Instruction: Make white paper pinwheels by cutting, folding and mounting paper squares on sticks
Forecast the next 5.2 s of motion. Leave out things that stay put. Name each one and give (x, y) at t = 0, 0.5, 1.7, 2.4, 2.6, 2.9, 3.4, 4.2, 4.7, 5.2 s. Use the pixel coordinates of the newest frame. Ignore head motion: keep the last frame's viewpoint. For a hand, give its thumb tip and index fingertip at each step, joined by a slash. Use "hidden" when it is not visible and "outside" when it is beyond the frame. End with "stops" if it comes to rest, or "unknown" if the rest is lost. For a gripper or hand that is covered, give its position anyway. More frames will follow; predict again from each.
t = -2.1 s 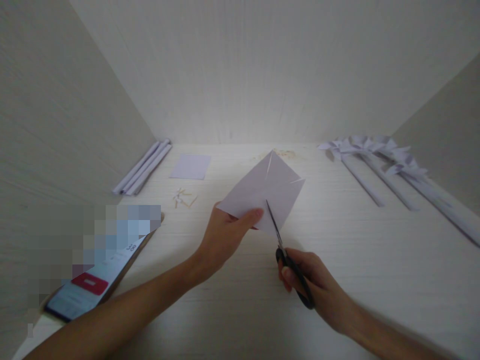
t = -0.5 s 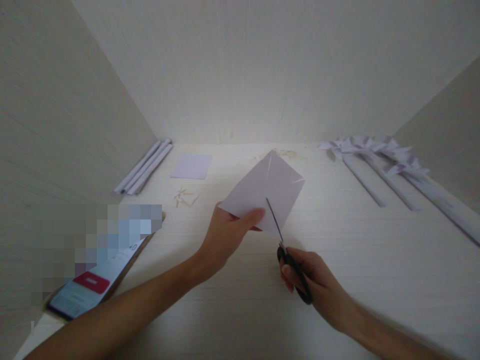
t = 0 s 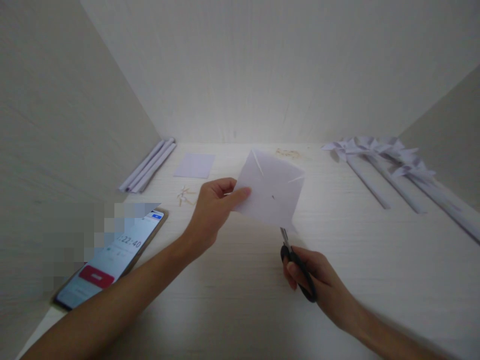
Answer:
white paper square with diagonal slits: (269, 190) (262, 186) (249, 176) stops
left hand: (253, 190)/(252, 194) (265, 205)/(259, 197) (256, 193)/(250, 183) (257, 192)/(251, 183) (257, 193)/(251, 185) (257, 193)/(251, 184) (257, 193)/(252, 181) (256, 195)/(253, 186) stops
right hand: (284, 262)/(293, 282) (285, 257)/(291, 277) (279, 268)/(291, 285) (278, 267)/(290, 284) (279, 269)/(291, 286) (279, 268)/(289, 285) (278, 269)/(291, 286) (277, 269)/(293, 286) (279, 271)/(291, 287) (281, 271)/(292, 287)

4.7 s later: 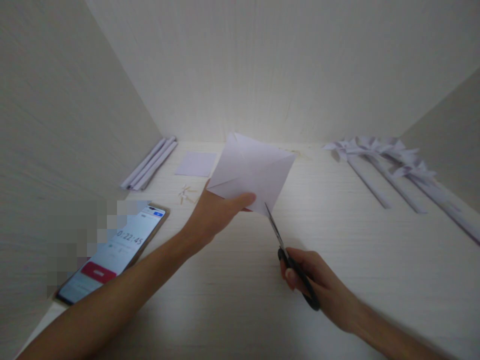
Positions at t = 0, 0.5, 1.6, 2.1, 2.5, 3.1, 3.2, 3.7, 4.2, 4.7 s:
white paper square with diagonal slits: (251, 173) (252, 174) (252, 174) (252, 173) (253, 174) (253, 175) (252, 175) (252, 176) (264, 189) (264, 190)
left hand: (256, 193)/(252, 183) (256, 193)/(252, 185) (256, 193)/(249, 182) (256, 194)/(250, 182) (257, 194)/(250, 182) (257, 194)/(253, 183) (258, 194)/(252, 182) (259, 194)/(254, 183) (269, 208)/(267, 203) (268, 208)/(266, 203)

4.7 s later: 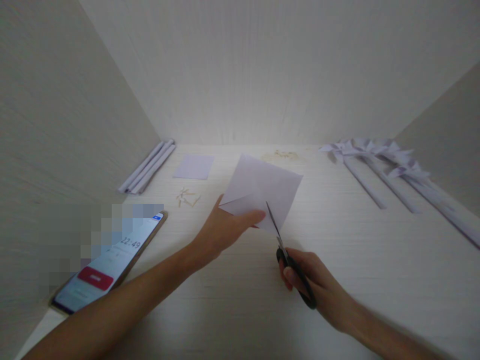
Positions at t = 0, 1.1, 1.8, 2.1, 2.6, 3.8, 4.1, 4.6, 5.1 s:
white paper square with diagonal slits: (261, 192) (261, 192) (263, 195) (263, 195) (259, 194) (258, 217) (259, 215) (250, 211) (248, 210)
black-handled scissors: (283, 252) (282, 250) (283, 249) (283, 248) (282, 248) (320, 212) (312, 216) (305, 216) (305, 224)
left hand: (265, 210)/(263, 205) (264, 211)/(263, 207) (265, 216)/(263, 217) (265, 215)/(264, 215) (264, 207)/(264, 203) (266, 228)/(267, 232) (266, 225)/(262, 233) stops
right hand: (280, 266)/(292, 285) (278, 264)/(291, 284) (279, 263)/(289, 284) (279, 262)/(289, 284) (276, 263)/(289, 284) (290, 223)/(295, 227) (279, 230)/(289, 229) (279, 230)/(286, 232) (270, 248)/(282, 237)

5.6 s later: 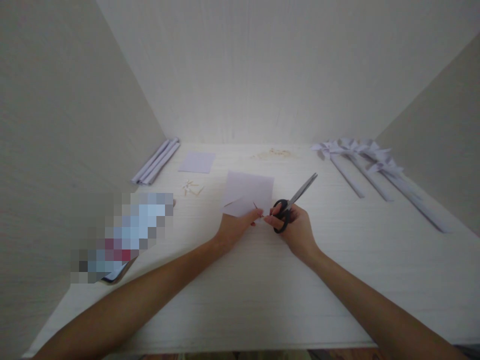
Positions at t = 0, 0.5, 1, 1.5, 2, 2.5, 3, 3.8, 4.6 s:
white paper square with diagonal slits: (248, 195) (248, 195) (250, 194) (251, 194) (231, 184) (222, 181) stops
black-handled scissors: (291, 202) (291, 200) (291, 201) (290, 201) (281, 202) (265, 224) stops
left hand: (262, 209)/(258, 214) (262, 208)/(256, 216) (262, 209)/(257, 216) (264, 211)/(259, 215) (249, 194)/(245, 191) (241, 189)/(238, 184) (241, 189)/(237, 182) (242, 188)/(238, 184) (241, 188)/(240, 189)
right hand: (262, 219)/(274, 215) (264, 217)/(274, 213) (263, 217)/(274, 213) (263, 217)/(274, 214) (264, 216)/(269, 218) (259, 237)/(274, 246) stops

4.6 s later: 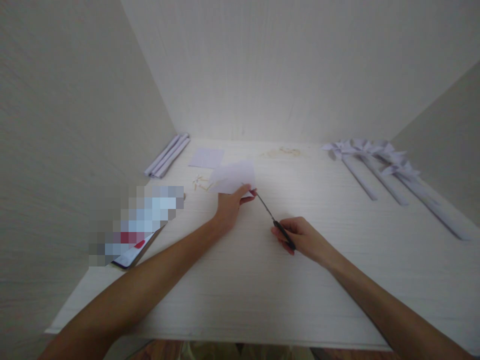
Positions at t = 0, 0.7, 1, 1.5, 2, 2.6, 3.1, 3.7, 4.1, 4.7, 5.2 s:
white paper square with diagonal slits: (233, 178) (229, 177) (230, 177) (231, 178) (231, 179) (230, 180) (230, 180) (230, 180) (229, 180) (264, 197) (262, 194)
black-handled scissors: (275, 220) (275, 219) (274, 219) (274, 218) (273, 219) (271, 219) (271, 219) (271, 219) (273, 219) (295, 199) (294, 200)
left hand: (251, 184)/(251, 185) (249, 182)/(250, 185) (250, 183)/(252, 185) (251, 184)/(253, 186) (250, 185)/(251, 186) (250, 184)/(251, 187) (250, 185)/(251, 187) (250, 184)/(251, 187) (249, 183)/(250, 186) (280, 212)/(281, 221) (279, 215)/(280, 224)
right hand: (268, 231)/(284, 243) (269, 228)/(283, 243) (268, 228)/(283, 242) (268, 228)/(282, 242) (265, 227)/(281, 242) (263, 227)/(280, 244) (263, 228)/(279, 244) (263, 227)/(279, 243) (265, 232)/(281, 243) (279, 211)/(284, 225) (279, 211)/(282, 224)

